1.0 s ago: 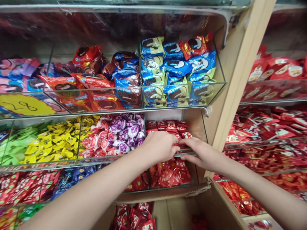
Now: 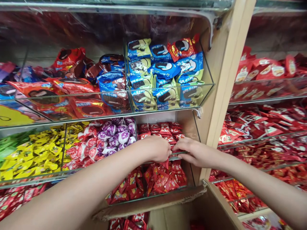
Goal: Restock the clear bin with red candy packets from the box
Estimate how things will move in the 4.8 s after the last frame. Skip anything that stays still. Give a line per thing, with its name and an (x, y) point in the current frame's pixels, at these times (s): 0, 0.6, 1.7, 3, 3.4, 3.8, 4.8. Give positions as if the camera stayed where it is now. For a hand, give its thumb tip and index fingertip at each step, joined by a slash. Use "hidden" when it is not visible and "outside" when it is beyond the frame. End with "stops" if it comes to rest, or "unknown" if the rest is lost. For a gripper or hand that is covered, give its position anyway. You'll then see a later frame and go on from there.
red and white candy packet: (165, 164) (162, 163) (164, 180) (199, 168) (189, 138) (188, 145) (185, 145)
left hand: (173, 152)/(167, 154) (173, 152)/(165, 156) (160, 157)/(162, 149) (171, 149)/(177, 149) (167, 146)/(174, 144) (168, 148)/(175, 147) (172, 156)/(170, 159)
right hand: (180, 156)/(173, 154) (181, 155)/(176, 153) (167, 181)/(166, 173) (208, 168)/(203, 177) (203, 138)/(198, 140) (197, 144)/(191, 146) (197, 146)/(197, 150)

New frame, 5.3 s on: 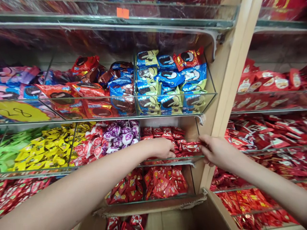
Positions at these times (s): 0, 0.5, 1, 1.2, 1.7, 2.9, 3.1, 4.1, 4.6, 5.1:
red and white candy packet: (192, 147) (188, 148) (186, 152) (183, 154) hidden hidden hidden (189, 155) stops
left hand: (174, 157)/(175, 156) (168, 153)/(173, 156) (167, 153)/(172, 152) (168, 155)/(172, 154) (169, 154)/(176, 153) (166, 156)/(175, 157) (167, 155)/(176, 155) (172, 197)/(180, 194) unknown
right hand: (202, 147)/(200, 150) (197, 147)/(196, 149) (199, 153)/(195, 155) (194, 155)/(189, 155) unknown

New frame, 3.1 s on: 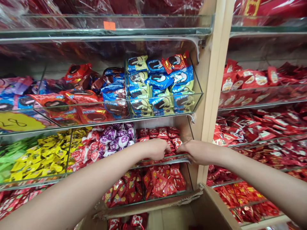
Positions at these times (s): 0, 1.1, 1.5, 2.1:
left hand: (162, 154)/(172, 154) (166, 193)/(174, 190) unknown
right hand: (190, 155)/(182, 159) (195, 187)/(184, 189) unknown

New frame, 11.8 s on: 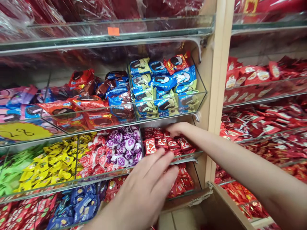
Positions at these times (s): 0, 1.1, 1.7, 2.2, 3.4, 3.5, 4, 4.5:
left hand: (166, 175)/(178, 160) (164, 151)/(163, 146) (170, 154)/(168, 150) (189, 223)/(184, 207) outside (185, 220)/(182, 214) (175, 149)/(174, 144) (175, 174)/(178, 172)
right hand: (169, 140)/(168, 137) (169, 138)/(169, 135) (178, 143)/(168, 129) unknown

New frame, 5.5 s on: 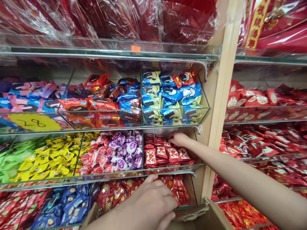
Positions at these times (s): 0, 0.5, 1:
right hand: (169, 140)/(170, 139) (166, 138)/(168, 137) (175, 149)/(177, 146)

